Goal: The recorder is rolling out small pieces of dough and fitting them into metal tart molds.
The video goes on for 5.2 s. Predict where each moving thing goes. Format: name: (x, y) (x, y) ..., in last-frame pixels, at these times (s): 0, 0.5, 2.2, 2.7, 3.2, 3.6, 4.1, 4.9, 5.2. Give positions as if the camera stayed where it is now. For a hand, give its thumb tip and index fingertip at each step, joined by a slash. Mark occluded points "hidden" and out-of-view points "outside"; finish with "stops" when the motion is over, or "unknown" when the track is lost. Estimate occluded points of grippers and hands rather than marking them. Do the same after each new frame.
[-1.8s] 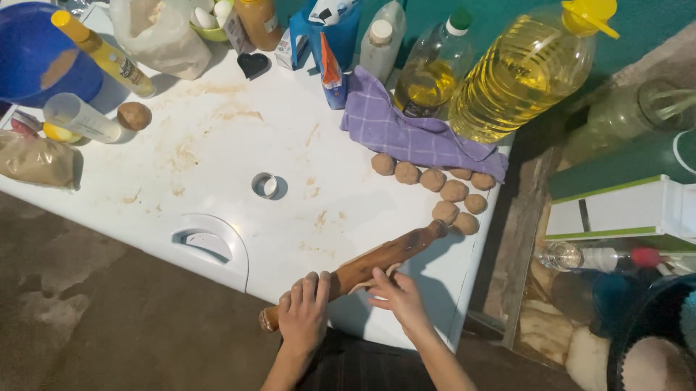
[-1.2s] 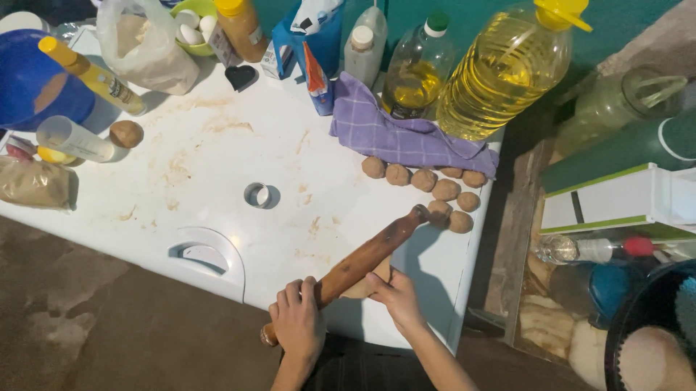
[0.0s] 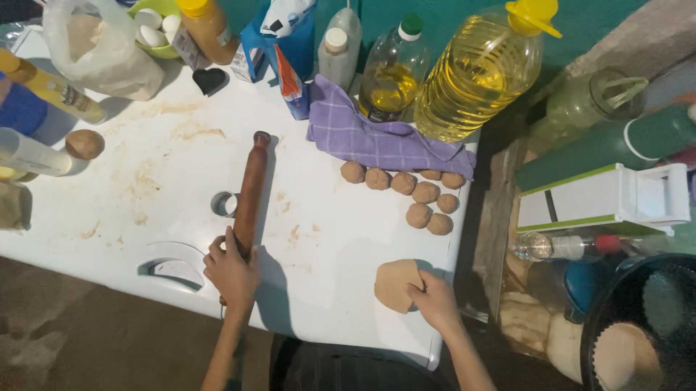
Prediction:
flat dough disc: (399, 286) (338, 285) (283, 289) (280, 291) (350, 289) (350, 297) (358, 303) (363, 255) (363, 245)
left hand: (259, 252)/(231, 229) (319, 270)/(334, 246) (233, 290)/(275, 257) (230, 289)/(274, 258) (335, 300)/(311, 271) (337, 293)/(333, 282) (344, 303)/(342, 283) (350, 260)/(349, 235) (350, 252)/(348, 225)
right hand: (406, 285)/(410, 279) (353, 347)/(362, 294) unknown

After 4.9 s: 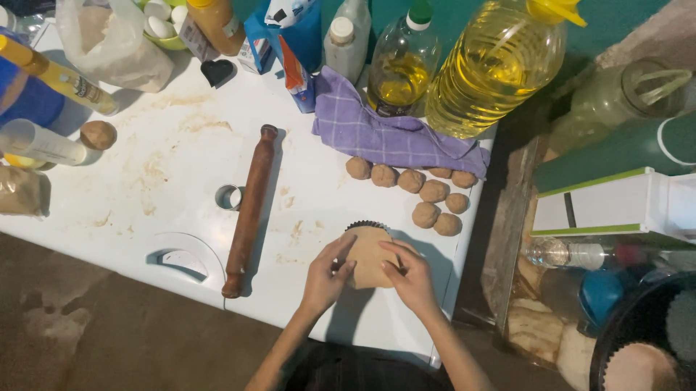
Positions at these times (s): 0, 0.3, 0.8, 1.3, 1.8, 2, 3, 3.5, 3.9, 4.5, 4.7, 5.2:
flat dough disc: (368, 257) (368, 248) (368, 247) (367, 246) (366, 246) (367, 246) (367, 246) (366, 248) (366, 249) (373, 254) (374, 252) (382, 254)
fluted metal tart mold: (367, 243) (367, 245) (368, 248) (367, 248) (366, 247) (367, 247) (367, 247) (366, 249) (366, 250) (373, 255) (374, 253) (382, 254)
left hand: (354, 263)/(353, 237) (354, 255)/(353, 227) (352, 256)/(353, 228) (353, 254)/(350, 229) (353, 247)/(338, 236) (350, 246)/(339, 233) (348, 247)/(349, 221) (349, 237)/(353, 225) (352, 244)/(353, 228) (354, 245)/(354, 224) (353, 252)/(359, 227) (364, 246)/(363, 231)
right hand: (382, 265)/(380, 245) (379, 254)/(379, 233) (378, 253)/(380, 234) (382, 250)/(382, 230) (380, 246)/(396, 233) (383, 247)/(394, 239) (377, 234)/(379, 227) (373, 239)/(378, 233) (379, 243)/(380, 235) (383, 249)/(391, 244) (384, 243)/(394, 244) (391, 237)/(402, 231)

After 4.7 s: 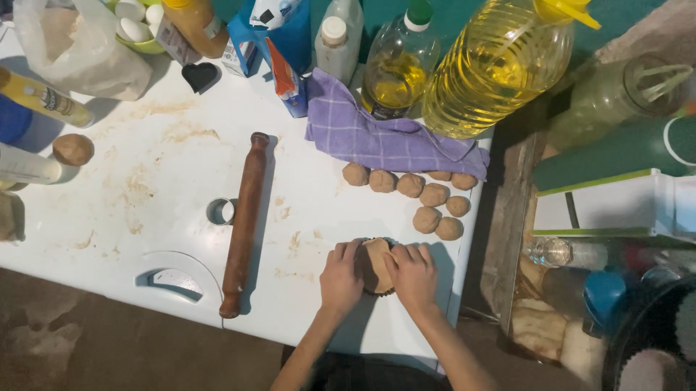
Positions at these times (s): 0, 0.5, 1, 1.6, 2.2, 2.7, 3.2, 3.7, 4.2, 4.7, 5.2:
flat dough disc: (376, 266) (384, 268) (389, 270) (386, 274) (387, 279) (386, 281) (386, 285) (385, 288) (387, 293) (380, 291) (377, 293)
fluted metal tart mold: (376, 267) (384, 268) (389, 271) (386, 275) (387, 280) (386, 282) (386, 286) (385, 289) (387, 294) (380, 293) (377, 295)
left hand: (354, 266)/(359, 240) (365, 259)/(364, 244) (373, 260)/(371, 244) (371, 263)/(371, 246) (374, 262)/(372, 250) (376, 264)/(374, 252) (376, 263)/(377, 254) (375, 275)/(375, 258) (382, 269)/(379, 264) (363, 273)/(365, 262) (354, 284)/(366, 261)
right hand: (385, 255)/(396, 257) (392, 249)/(404, 243) (395, 254)/(406, 247) (393, 259)/(402, 249) (380, 263)/(387, 244) (381, 258)/(381, 250) (384, 264)/(388, 254) (378, 268)/(383, 258) (396, 279)/(403, 261) (380, 273)/(386, 261) (372, 273)/(378, 264)

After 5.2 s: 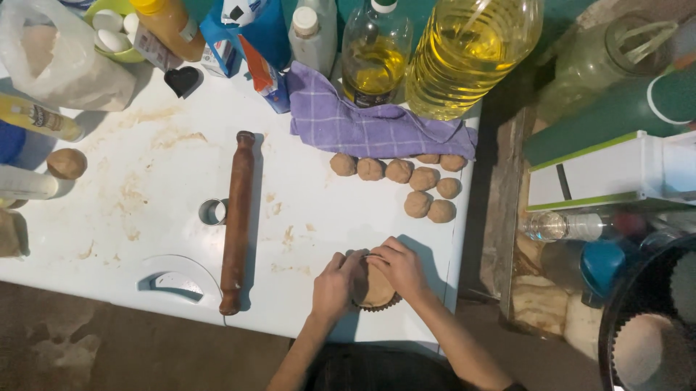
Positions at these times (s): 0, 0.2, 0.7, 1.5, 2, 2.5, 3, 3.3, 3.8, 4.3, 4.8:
flat dough disc: (374, 281) (374, 281) (375, 281) (375, 284) (379, 286) (377, 287) (377, 286) (379, 286) (372, 286) (369, 300) (355, 290)
fluted metal tart mold: (374, 282) (374, 282) (375, 282) (375, 285) (379, 287) (377, 288) (377, 288) (379, 287) (372, 286) (369, 300) (355, 290)
left hand: (350, 273)/(361, 250) (347, 275)/(357, 254) (349, 276)/(354, 256) (361, 265)/(362, 256) (376, 323)/(356, 256) (376, 324)/(359, 262) (378, 322)/(358, 262) (381, 322)/(359, 263) (391, 318)/(339, 266) (380, 334)/(344, 272) (366, 330)/(338, 265)
right hand: (368, 262)/(373, 252) (369, 270)/(374, 249) (375, 271)/(376, 248) (369, 265)/(369, 252) (366, 271)/(364, 253) (362, 275)/(366, 261) (368, 267)/(378, 259) (365, 267)/(377, 258) (373, 269)/(374, 254) (368, 284)/(365, 274) (359, 290)/(354, 270)

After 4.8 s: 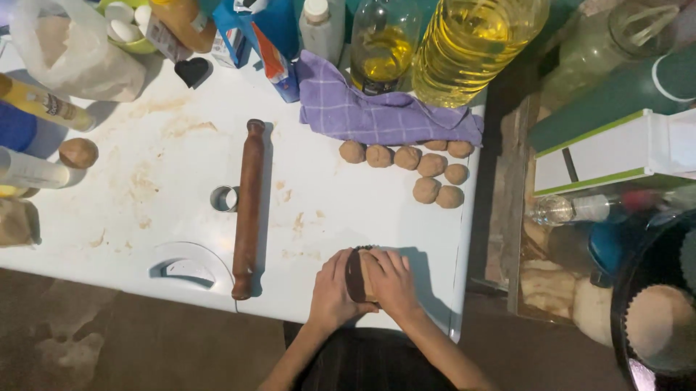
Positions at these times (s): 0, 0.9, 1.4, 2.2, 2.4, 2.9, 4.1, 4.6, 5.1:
left hand: (376, 316)/(348, 251) (367, 314)/(343, 249) (346, 269)/(352, 254) (351, 260)/(344, 253) (352, 262)/(348, 252) (353, 263)/(348, 257) (349, 263)/(339, 261) (366, 323)/(342, 251) (366, 321)/(344, 252)
right hand: (369, 277)/(365, 256) (359, 265)/(361, 257) (367, 275)/(365, 263) (371, 262)/(378, 249) (372, 262)/(374, 254) (365, 266)/(368, 257) (364, 264)/(364, 251) (364, 278)/(360, 261) (356, 273)/(358, 262)

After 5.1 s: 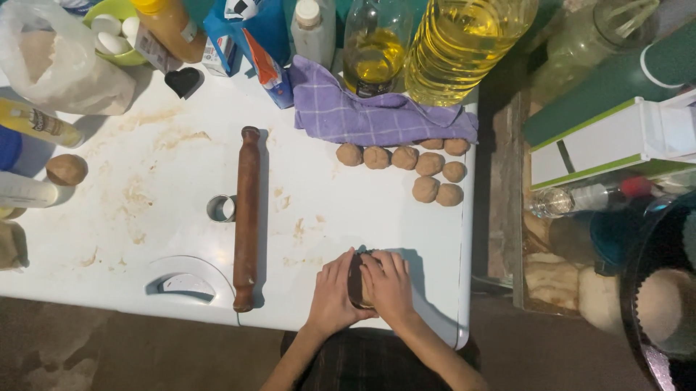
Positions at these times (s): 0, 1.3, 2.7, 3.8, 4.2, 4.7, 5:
left hand: (377, 317)/(349, 248) (378, 322)/(350, 246) (368, 283)/(358, 255) (366, 270)/(367, 261) (361, 261)/(356, 258) (361, 267)/(363, 254) (358, 266)/(357, 256)
right hand: (363, 269)/(364, 257) (364, 272)/(363, 253) (371, 275)/(371, 266) (379, 281)/(376, 253) (381, 273)/(386, 256) (368, 265)/(369, 256) (374, 261)/(376, 251)

